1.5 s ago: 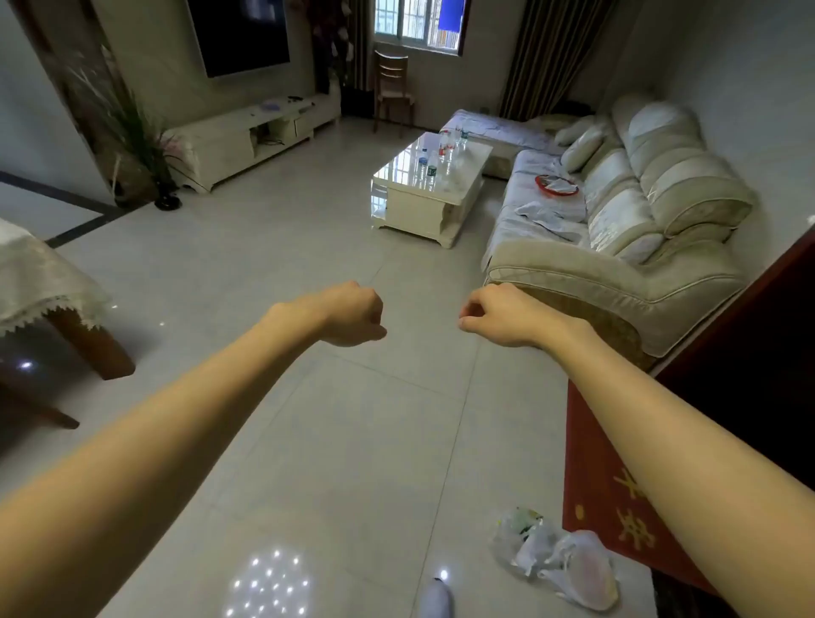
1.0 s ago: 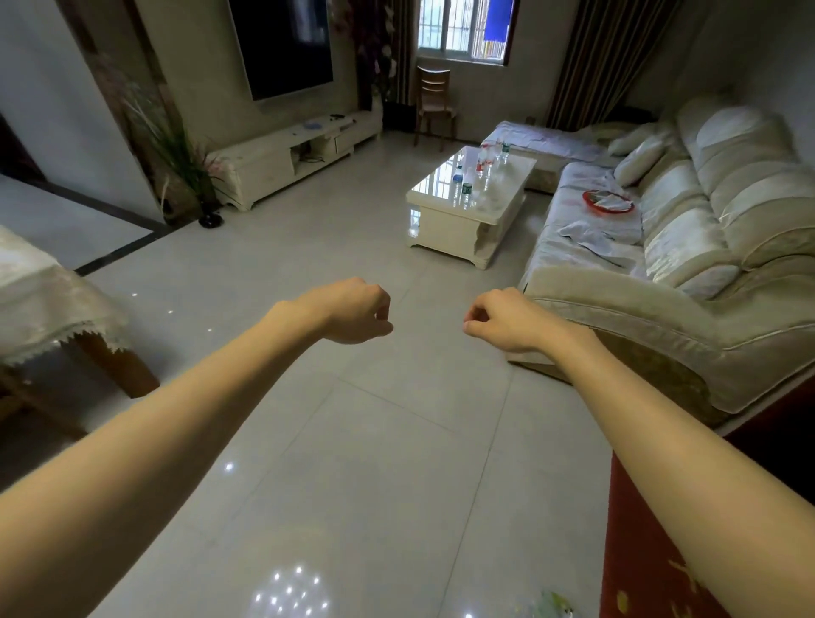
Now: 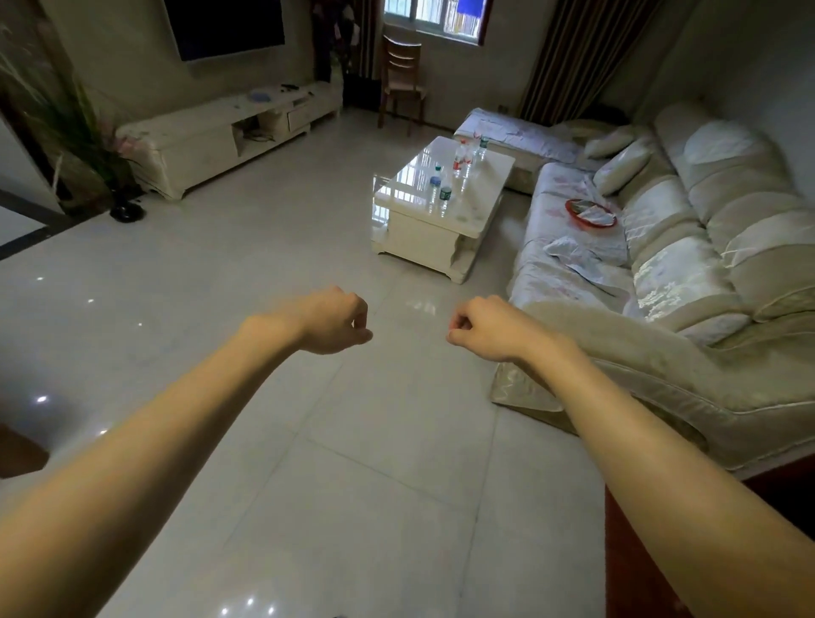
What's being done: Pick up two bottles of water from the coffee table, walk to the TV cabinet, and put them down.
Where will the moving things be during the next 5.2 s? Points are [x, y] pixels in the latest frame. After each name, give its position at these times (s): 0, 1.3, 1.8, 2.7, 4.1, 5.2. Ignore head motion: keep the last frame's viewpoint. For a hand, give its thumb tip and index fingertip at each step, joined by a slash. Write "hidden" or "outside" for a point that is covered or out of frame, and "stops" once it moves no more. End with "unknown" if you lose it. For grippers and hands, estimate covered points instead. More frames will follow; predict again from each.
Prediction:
left hand: [373, 328]/[359, 325] [446, 195]/[435, 199] [408, 151]/[399, 157] [414, 114]/[409, 119] [409, 100]/[406, 104] [430, 149]/[429, 152]
right hand: [452, 331]/[463, 338] [489, 205]/[496, 213] [449, 163]/[454, 165] [445, 129]/[449, 137] [435, 112]/[438, 119] [452, 157]/[452, 161]

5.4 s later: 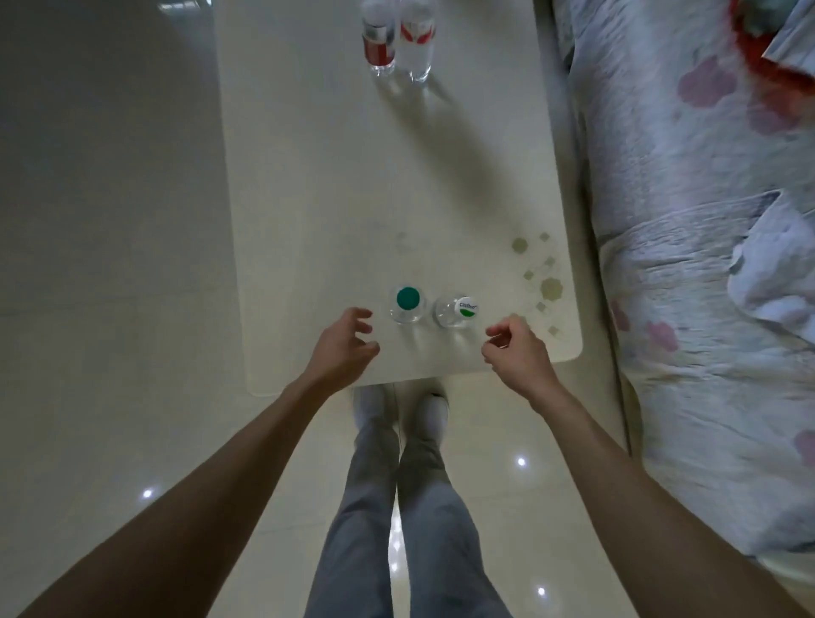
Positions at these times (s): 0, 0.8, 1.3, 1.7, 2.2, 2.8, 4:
green-capped water bottle with blue label: [406, 305] [402, 307] [375, 294] [233, 352] hidden hidden hidden
white-capped water bottle with green label: [453, 311] [455, 308] [485, 295] [477, 267] hidden hidden hidden
left hand: [379, 344]/[372, 315] [416, 330]/[401, 290] [417, 327]/[365, 269] [344, 419]/[190, 272] unknown
right hand: [486, 348]/[487, 335] [435, 327]/[462, 290] [455, 335]/[492, 274] [445, 372]/[488, 207] unknown

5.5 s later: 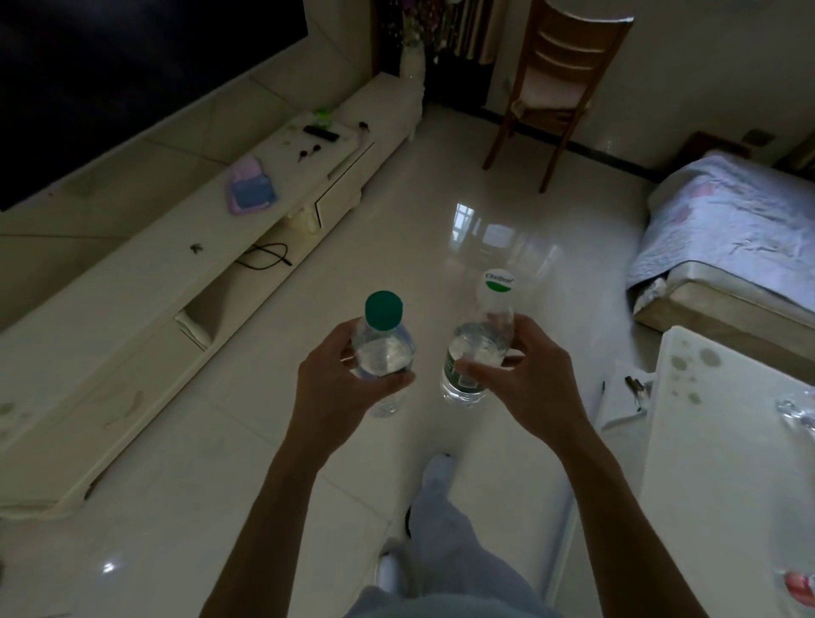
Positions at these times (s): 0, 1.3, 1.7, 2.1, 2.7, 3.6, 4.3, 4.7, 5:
green-capped water bottle with blue label: [382, 349] [341, 80] [348, 46] [395, 19] outside outside outside outside outside
white-capped water bottle with green label: [479, 342] [398, 87] [395, 55] [434, 28] [462, 0] outside outside outside outside
left hand: [414, 379]/[382, 330] [359, 118]/[346, 93] [363, 85]/[354, 61] [405, 56]/[396, 35] [438, 17]/[428, 1] outside outside outside outside
right hand: [457, 366]/[484, 318] [388, 112]/[410, 93] [387, 78]/[409, 63] [424, 47]/[441, 36] [454, 19]/[465, 9] outside outside outside outside

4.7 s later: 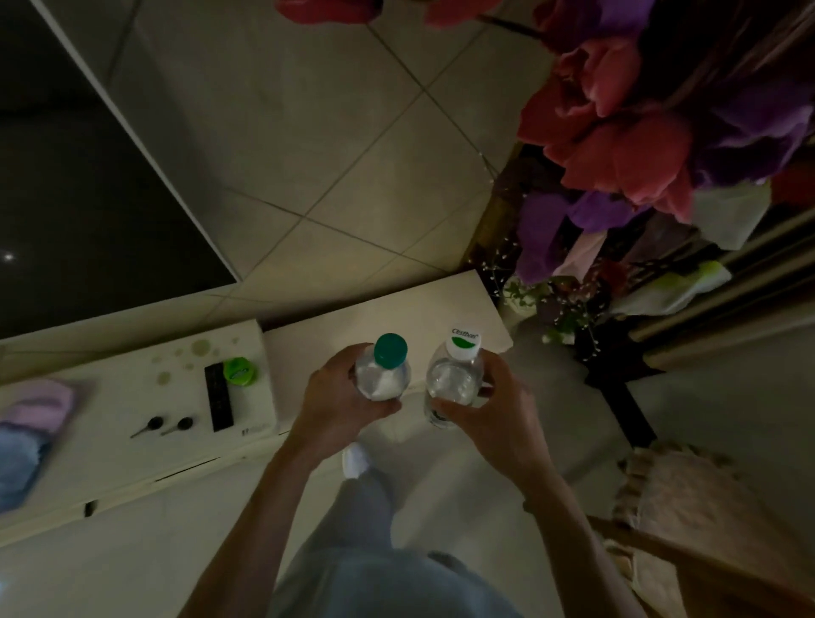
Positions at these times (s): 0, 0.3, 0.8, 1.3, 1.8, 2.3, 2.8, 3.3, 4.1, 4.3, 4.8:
green-capped water bottle with blue label: [383, 370] [373, 332] [374, 327] [375, 324] [380, 297] [379, 301] [376, 302] [376, 302] [376, 302] [376, 302] hidden
white-capped water bottle with green label: [455, 376] [432, 324] [417, 317] [406, 315] [402, 294] [401, 298] [399, 296] [399, 296] [399, 296] [399, 296] hidden
left hand: [406, 406]/[384, 353] [395, 360]/[373, 317] [393, 342]/[367, 321] [389, 334]/[368, 320] [393, 305]/[373, 292] [384, 315]/[369, 297] [366, 323]/[362, 325] [342, 349]/[332, 355] outside outside outside
right hand: [433, 404]/[462, 356] [412, 349]/[436, 306] [410, 336]/[419, 307] [399, 328]/[406, 307] [393, 307]/[403, 288] [399, 311]/[407, 290] [412, 298]/[420, 303] [360, 334]/[360, 331] outside outside outside

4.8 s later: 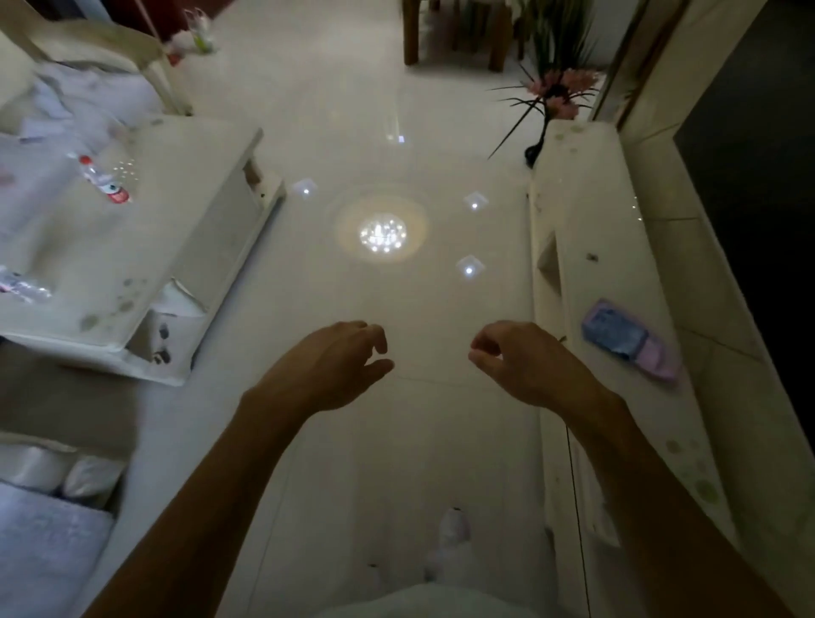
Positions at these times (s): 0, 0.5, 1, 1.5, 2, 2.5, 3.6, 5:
left hand: [394, 360]/[387, 345] [382, 309]/[372, 300] [284, 226]/[278, 225] [180, 150]/[179, 154] [212, 91]/[208, 99] [244, 50]/[241, 59] [173, 21]/[172, 30] [65, 49]/[65, 61]
right hand: [468, 349]/[472, 347] [437, 292]/[440, 291] [337, 211]/[346, 214] [222, 141]/[232, 147] [240, 85]/[250, 95] [271, 45]/[279, 55] [195, 20]/[206, 26] [88, 39]/[96, 46]

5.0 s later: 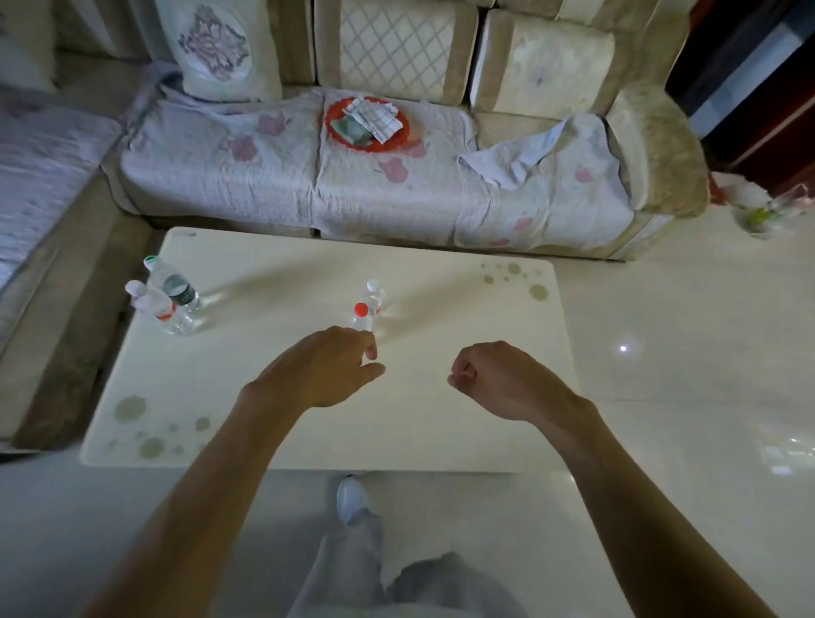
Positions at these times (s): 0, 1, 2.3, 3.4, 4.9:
red-capped water bottle with red label: [363, 320] [363, 320] [363, 327] [378, 292] [371, 423]
white-capped water bottle with red and white label: [374, 298] [374, 298] [379, 303] [438, 281] [452, 346]
left hand: [383, 364]/[372, 356] [370, 346]/[344, 328] [373, 338]/[356, 319] [403, 315]/[366, 285] [435, 426]/[350, 404]
right hand: [452, 373]/[457, 375] [392, 326]/[391, 324] [365, 315]/[381, 302] [418, 311]/[443, 283] [449, 403]/[440, 328]

